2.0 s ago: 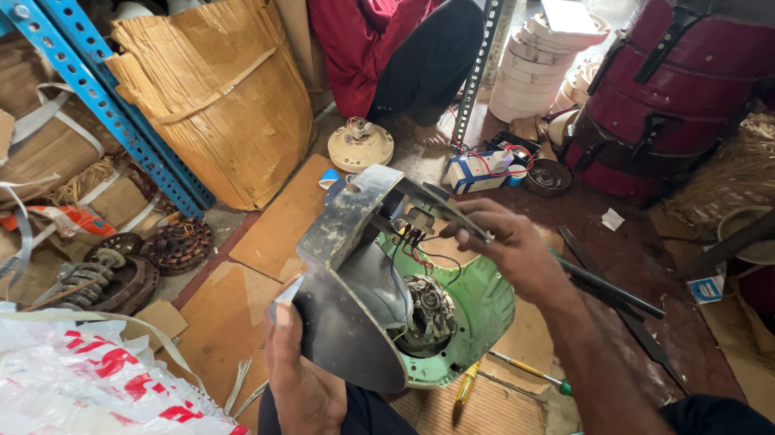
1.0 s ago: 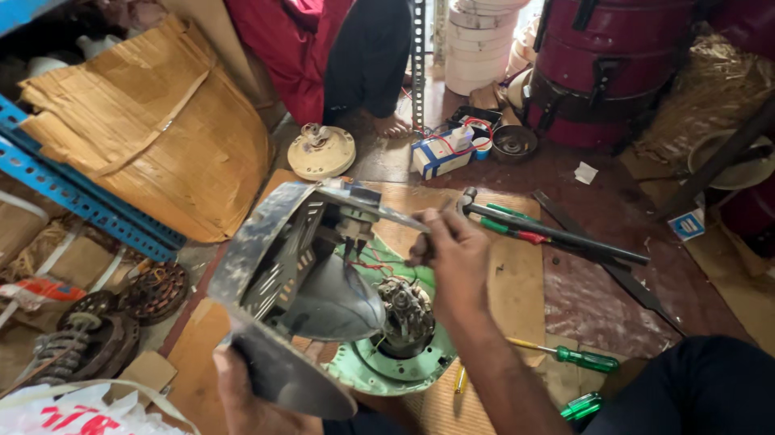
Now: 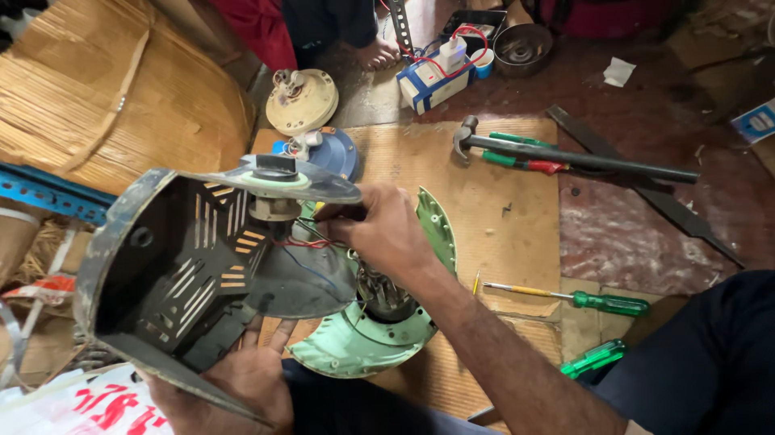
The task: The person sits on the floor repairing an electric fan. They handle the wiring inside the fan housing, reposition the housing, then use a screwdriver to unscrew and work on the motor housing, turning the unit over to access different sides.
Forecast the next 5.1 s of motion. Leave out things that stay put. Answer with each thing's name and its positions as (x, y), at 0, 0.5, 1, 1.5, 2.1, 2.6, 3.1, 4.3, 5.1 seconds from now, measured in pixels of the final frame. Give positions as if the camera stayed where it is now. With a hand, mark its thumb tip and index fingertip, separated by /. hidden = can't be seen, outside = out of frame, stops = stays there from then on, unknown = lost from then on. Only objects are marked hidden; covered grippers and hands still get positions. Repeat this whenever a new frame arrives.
black vented plastic base cover: (206, 284) (192, 277) (157, 282) (160, 280) (163, 281) (233, 266) (309, 249) (348, 261) (378, 254)
left hand: (136, 375)/(164, 282) (136, 375)/(158, 294) (150, 370)/(183, 312) (155, 374)/(183, 308) (153, 378)/(185, 307) (173, 359)/(189, 300) (285, 311)/(222, 294) (390, 297)/(289, 304) (297, 327)/(275, 293)
right hand: (322, 229)/(316, 218) (303, 225)/(302, 209) (279, 234)/(289, 219) (283, 235)/(293, 221) (280, 226)/(281, 207) (414, 289)/(388, 260) (578, 296)/(554, 282) (442, 285)/(458, 219) (463, 243)/(465, 207)

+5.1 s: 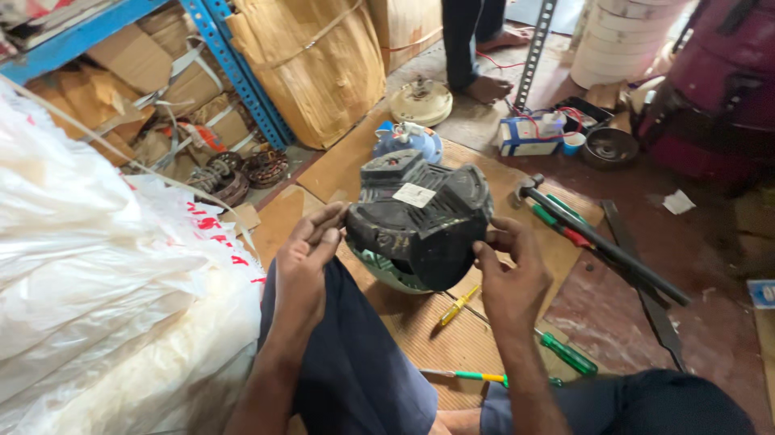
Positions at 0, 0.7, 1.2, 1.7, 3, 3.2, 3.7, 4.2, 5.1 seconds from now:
black vented plastic base cover: (418, 217) (440, 204) (441, 200) (441, 211) (423, 223) (420, 222) (408, 227) (384, 230) (383, 227)
light green motor housing: (394, 268) (394, 268) (394, 268) (394, 268) hidden hidden (422, 287) hidden hidden
left hand: (339, 232)/(337, 204) (359, 198)/(363, 180) (361, 198)/(363, 179) (361, 218)/(358, 201) (385, 189)/(384, 166) (382, 192)/(383, 168) (387, 181)/(391, 164) (363, 185)/(366, 169) (352, 177)/(356, 162)
right hand: (479, 245)/(495, 220) (503, 241)/(523, 216) (500, 241)/(525, 218) (494, 263)/(522, 243) (462, 266)/(505, 215) (459, 269)/(502, 217) (439, 273)/(496, 211) (425, 277)/(474, 231) (428, 271)/(476, 224)

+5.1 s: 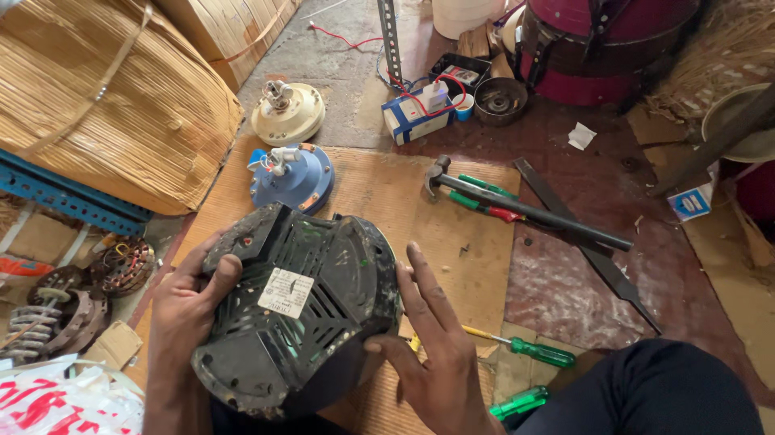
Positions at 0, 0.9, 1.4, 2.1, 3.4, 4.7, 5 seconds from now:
black vented plastic base cover: (297, 308) (287, 311) (281, 304) (289, 309) (326, 283) (321, 275) (320, 279)
left hand: (233, 257)/(234, 229) (221, 260)/(221, 234) (218, 259)/(222, 235) (233, 266)/(229, 236) (270, 242)/(266, 214) (269, 240)/(262, 211) (282, 247)/(269, 215)
right hand: (370, 341)/(403, 266) (358, 346)/(396, 270) (349, 341)/(389, 266) (359, 338)/(389, 267) (396, 311)/(395, 235) (587, 264)/(582, 254) (499, 240)/(495, 229)

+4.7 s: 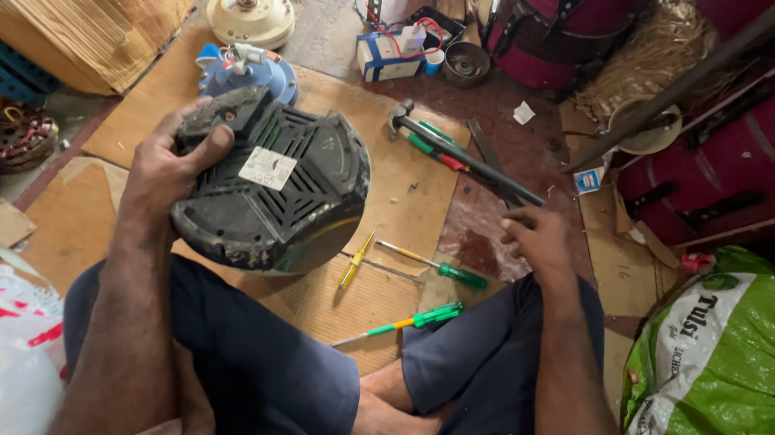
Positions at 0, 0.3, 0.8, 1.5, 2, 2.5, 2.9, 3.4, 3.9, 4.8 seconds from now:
black vented plastic base cover: (272, 184) (270, 189) (286, 236) (301, 267) (285, 256) (286, 264) (270, 263) (287, 261) (297, 262) (294, 257)
small dark screw: (412, 186) (412, 186) (415, 186) (454, 205) (454, 238) (442, 236) (433, 234) (421, 232) (407, 236) hidden
left hand: (225, 130)/(215, 103) (236, 143)/(220, 112) (252, 206)/(223, 141) (270, 247)/(230, 169) (261, 234)/(224, 159) (260, 246)/(220, 168) (236, 240)/(196, 165) (253, 244)/(214, 170) (266, 243)/(229, 170) (264, 235)/(226, 165)
right hand: (506, 220)/(503, 212) (439, 191)/(437, 181) (414, 193)/(417, 185) (453, 218)/(446, 213) (438, 249)/(430, 240) (448, 191)/(441, 183) (393, 204)/(390, 199) (421, 240)/(414, 234) (407, 246)/(406, 236) (435, 314)/(431, 308)

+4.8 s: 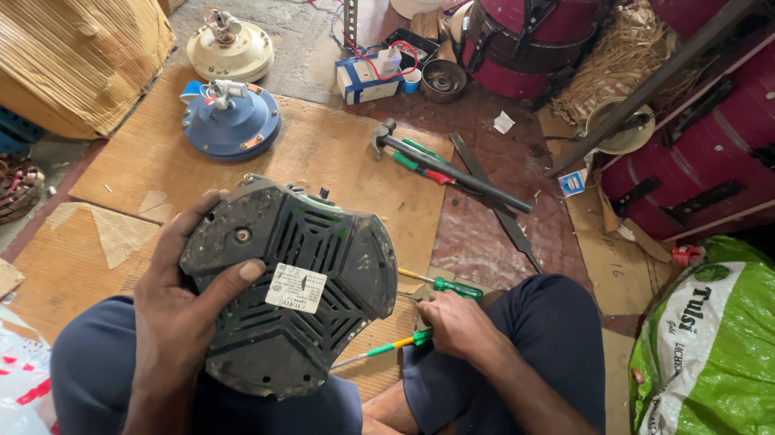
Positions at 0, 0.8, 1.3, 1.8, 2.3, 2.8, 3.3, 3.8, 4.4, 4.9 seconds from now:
black vented plastic base cover: (288, 286) (295, 281) (300, 283) (303, 283) (304, 283) (304, 283) (302, 284) (305, 284) stops
green screwdriver with yellow and green sleeved shaft: (403, 342) (599, 258) (551, 266) (539, 257) (544, 262) (534, 268) (507, 281) (494, 281) (482, 274) (484, 269)
left hand: (256, 268)/(214, 201) (265, 262)/(225, 197) (271, 263)/(228, 198) (275, 264)/(232, 198) (276, 265)/(235, 200) (277, 265)/(234, 199) (274, 264)/(233, 198) (276, 265)/(235, 199) (282, 264)/(240, 198) (285, 265)/(244, 197)
right hand: (437, 328)/(433, 323) (606, 287)/(607, 241) (568, 294)/(592, 244) (551, 285)/(567, 240) (557, 292)/(572, 244) (550, 293)/(563, 248) (539, 322)/(547, 266) (524, 340)/(512, 293) (502, 311)/(510, 268) (507, 312)/(532, 268)

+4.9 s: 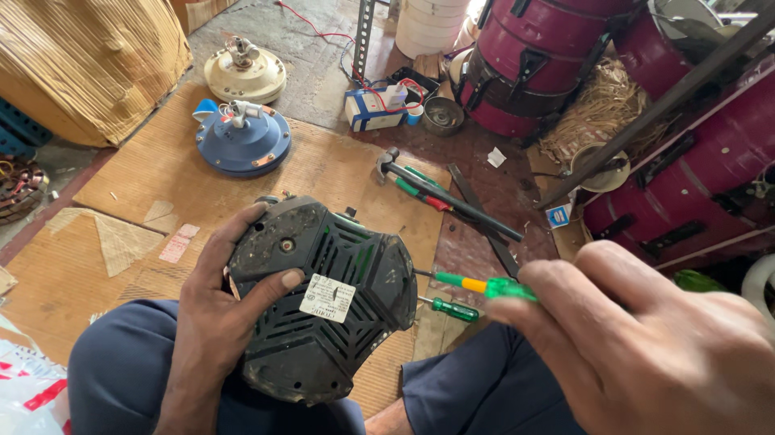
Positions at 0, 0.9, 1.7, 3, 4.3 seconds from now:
black vented plastic base cover: (320, 298) (318, 299) (310, 302) (302, 301) (302, 304)
green screwdriver with yellow and green sleeved shaft: (490, 288) (488, 296) (497, 348) (503, 339) (511, 327)
left hand: (297, 278)/(261, 211) (296, 279)/(260, 212) (285, 281)/(250, 215) (276, 282)/(239, 218) (274, 283)/(241, 217)
right hand: (516, 327)/(539, 286) (513, 339)/(535, 300) (487, 370)/(543, 345) (516, 381)/(560, 344) (525, 351)/(570, 313)

